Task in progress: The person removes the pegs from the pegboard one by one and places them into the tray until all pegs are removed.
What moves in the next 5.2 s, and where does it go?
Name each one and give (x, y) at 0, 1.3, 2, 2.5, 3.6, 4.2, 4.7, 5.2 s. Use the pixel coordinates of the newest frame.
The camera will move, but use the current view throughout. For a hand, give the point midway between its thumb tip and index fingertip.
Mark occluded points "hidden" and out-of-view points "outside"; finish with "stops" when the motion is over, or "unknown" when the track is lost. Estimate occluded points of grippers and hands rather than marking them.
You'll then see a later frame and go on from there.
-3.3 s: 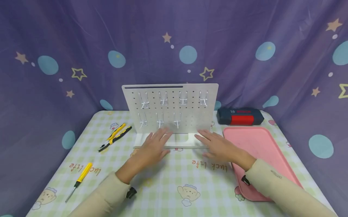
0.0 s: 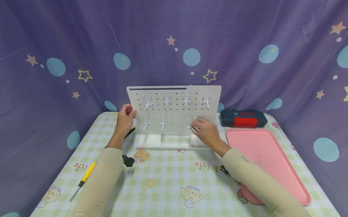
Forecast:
white wire peg hook: (192, 124) (232, 135) (235, 139) stops
right hand: (188, 128) (229, 136) (232, 140) (235, 137) (195, 126) (169, 126) (161, 126) (159, 124)

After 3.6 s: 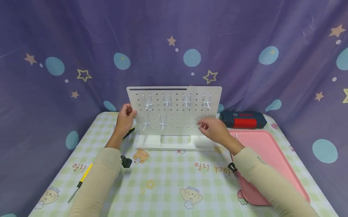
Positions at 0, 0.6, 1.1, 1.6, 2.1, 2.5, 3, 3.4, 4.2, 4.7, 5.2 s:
white wire peg hook: (163, 122) (163, 122) (163, 122) (163, 123) (163, 122) (163, 122) (163, 122) (163, 122) (173, 125) (188, 128) (210, 130)
right hand: (195, 126) (169, 126) (161, 126) (159, 125) (159, 125) (159, 125) (159, 124) (158, 125) (169, 131) (184, 133) (207, 133)

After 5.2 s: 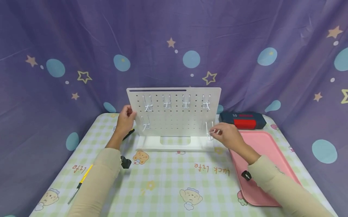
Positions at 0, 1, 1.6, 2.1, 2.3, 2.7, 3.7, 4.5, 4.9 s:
white wire peg hook: (210, 130) (249, 131) (245, 140) stops
right hand: (206, 133) (246, 133) (243, 140) (244, 141) (248, 136) (244, 126) (175, 131) (149, 126) (143, 126)

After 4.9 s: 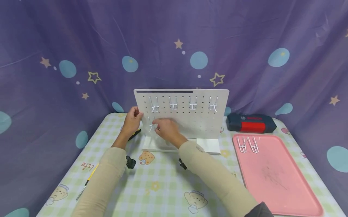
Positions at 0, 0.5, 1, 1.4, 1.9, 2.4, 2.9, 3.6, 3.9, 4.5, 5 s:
white wire peg hook: (152, 124) (152, 124) (151, 124) (151, 123) (150, 124) (158, 127) (174, 130) (205, 134) (219, 137) (255, 128) (266, 136)
right hand: (150, 127) (148, 127) (147, 127) (147, 126) (146, 128) (154, 131) (170, 134) (200, 139) (216, 141) (251, 131) (262, 138)

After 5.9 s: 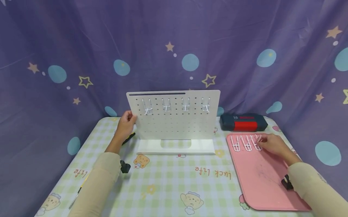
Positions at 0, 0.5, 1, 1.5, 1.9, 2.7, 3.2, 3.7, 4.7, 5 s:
white wire peg hook: (206, 105) (206, 105) (206, 105) (206, 105) (206, 105) (206, 105) (205, 105) (206, 105) (229, 108) (244, 113)
right hand: (253, 144) (255, 143) (259, 128) (243, 117) (227, 109) (204, 107) (203, 106) (203, 106) (226, 111) (240, 115)

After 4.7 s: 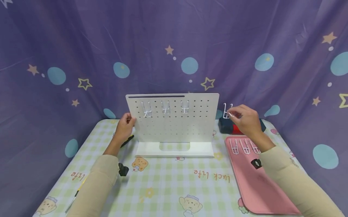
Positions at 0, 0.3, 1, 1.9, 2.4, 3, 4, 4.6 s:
white wire peg hook: (228, 111) (243, 116) (265, 127) (264, 144) (265, 146) (265, 146) (265, 146) hidden
right hand: (225, 114) (239, 118) (262, 129) (260, 144) (261, 146) (264, 146) (249, 122) (218, 112)

